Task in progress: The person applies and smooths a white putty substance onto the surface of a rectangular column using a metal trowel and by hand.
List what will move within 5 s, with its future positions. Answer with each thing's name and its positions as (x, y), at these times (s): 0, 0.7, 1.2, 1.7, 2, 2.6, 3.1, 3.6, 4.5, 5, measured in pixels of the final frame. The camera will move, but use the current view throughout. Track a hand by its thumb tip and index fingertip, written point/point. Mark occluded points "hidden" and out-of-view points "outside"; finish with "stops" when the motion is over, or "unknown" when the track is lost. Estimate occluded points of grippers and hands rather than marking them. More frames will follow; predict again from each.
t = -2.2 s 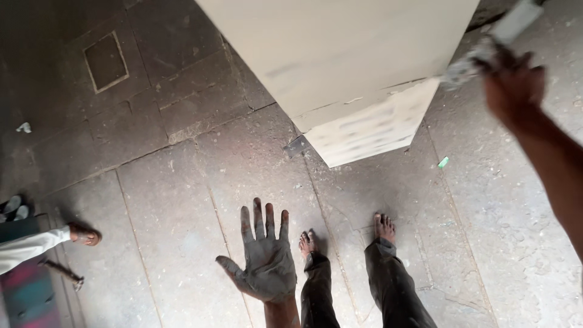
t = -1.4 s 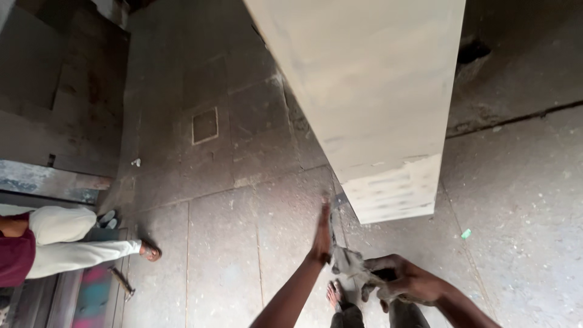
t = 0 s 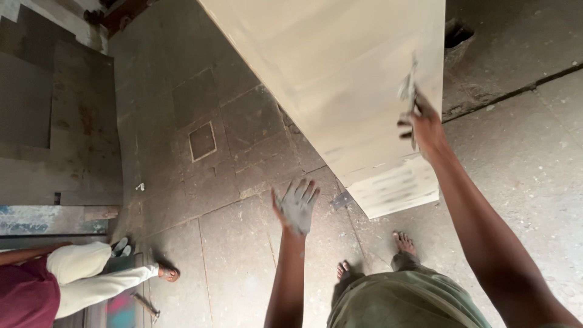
putty-covered metal trowel: (411, 96) (334, 99) (439, 54) (373, 83) (295, 141) (296, 163) (327, 180) (438, 50) (313, 211) (432, 93)
left hand: (270, 189)/(295, 180) (231, 257)/(251, 245) (233, 234)/(253, 221) (233, 253)/(253, 241) (237, 207)/(246, 191) (244, 175)/(243, 140) (203, 171)/(241, 122) (206, 247)/(238, 219) (284, 167)/(314, 171) (262, 180)/(286, 171)
right hand: (403, 116)/(412, 87) (310, 125)/(339, 98) (429, 81)/(440, 58) (365, 111)/(368, 96) (303, 163)/(304, 150) (315, 204)/(304, 176) (338, 196)/(326, 169) (420, 76)/(435, 47) (333, 230)/(319, 217) (418, 118)/(436, 92)

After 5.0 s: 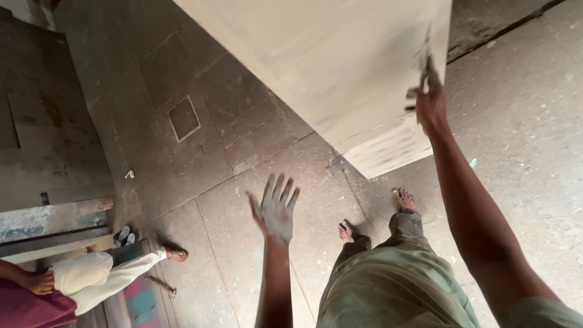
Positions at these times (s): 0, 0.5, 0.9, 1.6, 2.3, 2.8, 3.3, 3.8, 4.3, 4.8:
putty-covered metal trowel: (426, 62) (362, 77) (298, 107) (299, 217) (441, 60) (326, 120) (259, 252) (279, 219) (403, 111) (402, 65)
left hand: (246, 195)/(272, 175) (228, 262)/(252, 239) (209, 297)/(233, 269) (247, 221)/(249, 173) (230, 238)/(250, 211) (219, 264)/(237, 237) (222, 230)/(251, 210) (235, 228)/(224, 171) (200, 215)/(229, 163) (219, 269)/(246, 234)
right hand: (413, 94)/(431, 59) (334, 103)/(365, 80) (285, 125)/(301, 113) (314, 241)/(300, 210) (426, 92)/(435, 66) (320, 144)/(325, 123) (283, 273)/(262, 253) (301, 251)/(283, 214) (404, 122)/(397, 110) (390, 92)/(396, 72)

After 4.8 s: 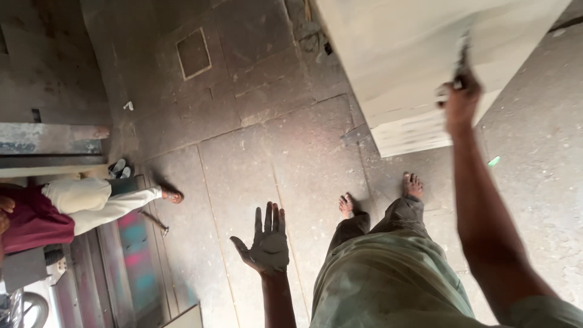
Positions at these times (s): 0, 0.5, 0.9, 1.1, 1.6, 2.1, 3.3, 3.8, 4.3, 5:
putty-covered metal trowel: (464, 56) (282, 169) (301, 268) (359, 270) (381, 156) (363, 136) (376, 204) (339, 154) (375, 120) (406, 173)
left hand: (228, 238)/(258, 207) (193, 245)/(221, 219) (279, 226)/(307, 222) (311, 214)/(313, 202) (324, 211)/(328, 196) (303, 227)/(306, 207) (349, 235)/(343, 193) (277, 237)/(272, 208) (289, 229)/(295, 199) (358, 193)/(348, 174)
right hand: (442, 85)/(454, 63) (281, 170)/(277, 154) (322, 291)/(309, 262) (379, 287)/(364, 265) (400, 170)/(381, 160) (395, 144)/(365, 140) (378, 219)/(374, 205) (369, 165)/(339, 159) (394, 138)/(378, 124) (415, 189)/(417, 168)

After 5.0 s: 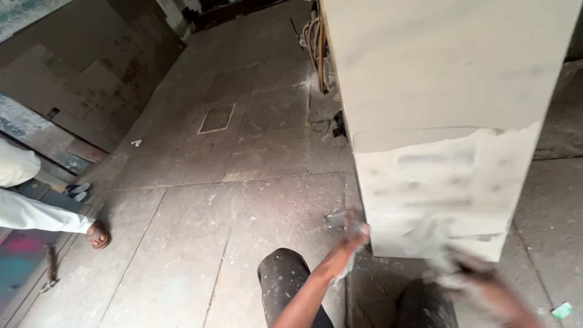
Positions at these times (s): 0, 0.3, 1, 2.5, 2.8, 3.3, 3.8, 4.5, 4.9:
putty-covered metal trowel: (434, 248) (359, 285) (348, 243) (342, 271) (489, 188) (481, 144) (362, 155) (376, 162) (410, 141)
left hand: (357, 230)/(347, 214) (353, 227)/(361, 236) (230, 219)/(264, 181) (340, 200)/(364, 217) (295, 183)/(323, 186) (214, 239)/(242, 232) (202, 270)/(229, 256) (202, 264)/(228, 251) (191, 251)/(214, 237)
right hand: (447, 275)/(450, 248) (384, 295)/(374, 272) (370, 272)/(353, 247) (357, 303)/(357, 276) (466, 210)/(473, 199) (442, 169)/(495, 146) (326, 165)/(366, 154) (408, 182)/(373, 172) (445, 166)/(408, 154)

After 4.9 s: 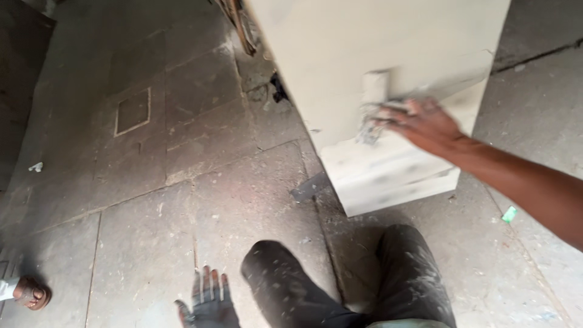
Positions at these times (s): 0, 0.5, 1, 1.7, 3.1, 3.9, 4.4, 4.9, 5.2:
putty-covered metal trowel: (373, 106) (478, 96) (449, 86) (378, 223) (485, 131) (369, 212) (350, 218) (213, 19) (304, 211)
left hand: (179, 304)/(199, 275) (199, 271)/(216, 255) (252, 243)/(275, 224) (341, 228)/(324, 167) (272, 224)/(293, 194) (320, 217)/(308, 183) (215, 254)/(233, 206) (233, 240)/(254, 197) (227, 227)/(243, 180)
right hand: (414, 122)/(375, 120) (494, 136)/(471, 113) (453, 126)/(444, 100) (394, 256)/(381, 223) (504, 165)/(486, 131) (387, 258)/(371, 217) (375, 238)/(360, 230) (267, 62)/(251, 30) (343, 228)/(320, 233)

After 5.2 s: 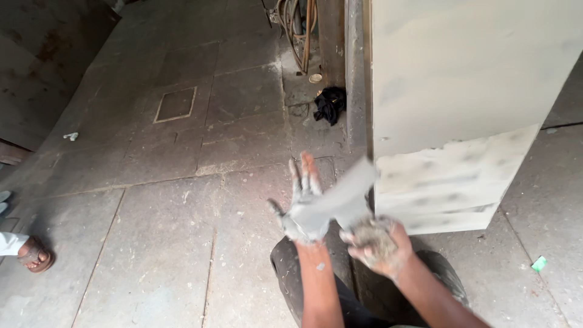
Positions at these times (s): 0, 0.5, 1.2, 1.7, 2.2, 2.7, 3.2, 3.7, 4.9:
putty-covered metal trowel: (344, 199) (356, 250) (506, 145) (426, 150) (356, 162) (339, 222) (389, 162) (430, 115) (407, 230)
left hand: (264, 204)/(290, 163) (343, 211)/(365, 228) (252, 210)/(279, 204) (206, 277)/(230, 262) (211, 275)/(232, 255) (317, 215)/(311, 187) (288, 219)/(309, 194) (297, 216)/(315, 199) (369, 209)/(351, 180)
right hand: (378, 220)/(357, 220) (382, 279)/(371, 261) (487, 164)/(507, 152) (394, 172)/(437, 157) (324, 175)/(353, 163) (352, 257)/(343, 227) (419, 194)/(381, 172) (453, 136)/(433, 121) (427, 268)/(411, 232)

